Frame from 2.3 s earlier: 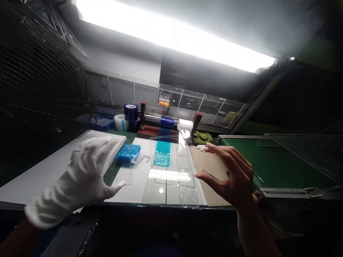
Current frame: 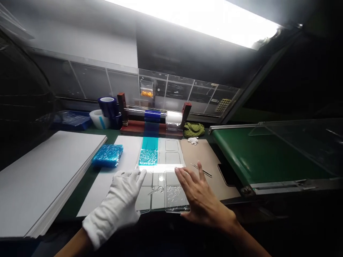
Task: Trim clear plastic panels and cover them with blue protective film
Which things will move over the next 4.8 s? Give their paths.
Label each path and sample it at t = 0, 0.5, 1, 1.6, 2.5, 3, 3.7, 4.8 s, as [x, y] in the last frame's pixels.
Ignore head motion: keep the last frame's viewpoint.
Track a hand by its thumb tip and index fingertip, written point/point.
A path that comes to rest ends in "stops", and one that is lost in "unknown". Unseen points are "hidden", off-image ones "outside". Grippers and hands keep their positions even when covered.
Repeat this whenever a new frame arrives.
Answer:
clear plastic panel: [144, 191] [142, 194] [150, 203] [161, 220] outside [156, 256] [194, 182] [174, 175]
clear plastic panel: [177, 191] [196, 151] [192, 152] stops
slim utility knife: [204, 171] [204, 171] [201, 167] [183, 201] outside outside [215, 178] [215, 178]
left hand: [137, 207]/[146, 172] [150, 197]/[158, 181] unknown
right hand: [182, 213]/[177, 168] [195, 161]/[201, 146] [197, 162]/[197, 161] [185, 210]/[179, 211] outside outside [195, 186]/[195, 171] [176, 180]/[173, 162]

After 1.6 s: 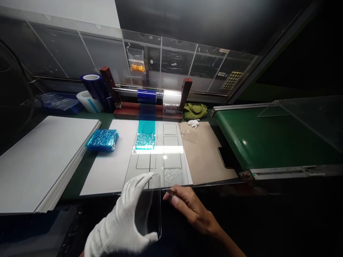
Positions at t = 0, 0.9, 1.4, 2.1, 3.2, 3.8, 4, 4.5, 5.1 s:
clear plastic panel: [151, 207] outside [143, 243] [191, 167] [172, 159] stops
clear plastic panel: [190, 137] [190, 137] [190, 137] [190, 137] [190, 137] [186, 132] [188, 133] [173, 180] [151, 196]
slim utility knife: [171, 193] outside [176, 253] [213, 162] stops
left hand: [156, 230]/[151, 176] outside/[141, 249] outside/[139, 218] [143, 187]/[170, 189] [148, 189]/[164, 184] [146, 188]/[161, 185] [149, 187]/[160, 179] [176, 192]/[158, 160] [150, 213]/[151, 182]
right hand: [171, 205]/[167, 203] outside outside [190, 172]/[192, 157] [173, 164]/[169, 147] [183, 129]/[183, 127] [187, 128]/[186, 130] [187, 162]/[182, 165] [155, 184]/[155, 191]

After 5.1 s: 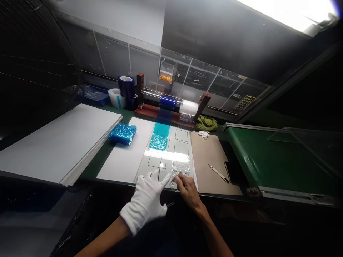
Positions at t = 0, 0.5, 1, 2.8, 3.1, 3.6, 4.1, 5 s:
clear plastic panel: [165, 189] [155, 197] [156, 194] hidden [209, 181] [219, 187] [224, 186] [194, 174]
slim utility knife: [219, 173] [219, 173] [219, 173] [217, 169] [218, 183] [215, 186] [216, 188] [214, 174]
left hand: [167, 203]/[169, 175] [156, 210]/[163, 178] [155, 211]/[164, 183] unknown
right hand: [175, 177]/[172, 184] [168, 180]/[163, 190] [166, 184]/[166, 192] [220, 165]/[215, 167] [228, 184]/[221, 187] [227, 215]/[223, 192] [227, 210]/[224, 195] [215, 173]/[213, 168]

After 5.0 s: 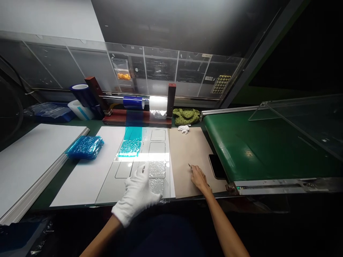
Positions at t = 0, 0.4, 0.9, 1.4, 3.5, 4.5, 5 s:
clear plastic panel: [150, 184] [156, 178] [165, 155] [159, 147] stops
plastic panel with blue film: [130, 147] [130, 147] [130, 147] [130, 147] hidden [118, 191] [118, 193]
blue protective film strip: [133, 131] [133, 131] [133, 131] [133, 131] hidden [124, 150] [127, 147]
left hand: [160, 193]/[150, 161] [158, 175]/[146, 159] [146, 180]/[117, 169] [135, 191]/[107, 188] unknown
right hand: [192, 173]/[190, 168] [156, 192]/[165, 166] [164, 162]/[168, 142] [162, 154]/[161, 137] [137, 157]/[139, 159] [118, 211]/[122, 221] [187, 176]/[188, 174]

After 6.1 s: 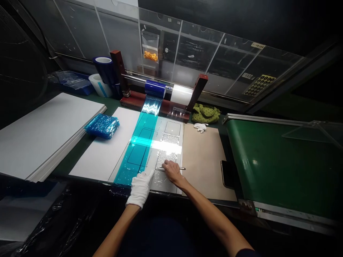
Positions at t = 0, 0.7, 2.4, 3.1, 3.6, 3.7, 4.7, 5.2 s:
clear plastic panel: [167, 160] [167, 160] [167, 160] [167, 160] [167, 160] [167, 160] [150, 142] [142, 134]
clear plastic panel: [162, 181] [162, 181] [136, 153] [136, 156] stops
slim utility knife: [170, 168] [183, 195] [184, 202] [170, 146] [196, 156] [198, 161] [187, 172] [187, 183]
left hand: [143, 180]/[152, 170] [155, 197]/[154, 186] [137, 144]/[135, 141] unknown
right hand: [166, 166]/[165, 170] [180, 194]/[178, 193] [179, 200]/[178, 200] [164, 143]/[164, 147] [189, 152]/[188, 155] [191, 156]/[189, 158] [184, 170]/[184, 173] [183, 180]/[183, 184]

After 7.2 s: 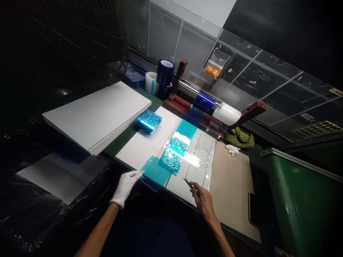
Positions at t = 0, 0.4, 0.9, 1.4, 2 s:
plastic panel with blue film: [156, 171] [142, 158] stops
slim utility knife: [192, 187] [190, 176] [180, 150] [194, 157] [187, 174]
left hand: [145, 172]/[145, 171] [139, 153]/[134, 151] [168, 153]/[167, 147] [169, 154]/[165, 148] [167, 175]/[167, 170]
right hand: [193, 188]/[189, 184] [191, 176]/[186, 173] [177, 147]/[173, 146] [191, 155]/[186, 155] [185, 175]/[181, 173]

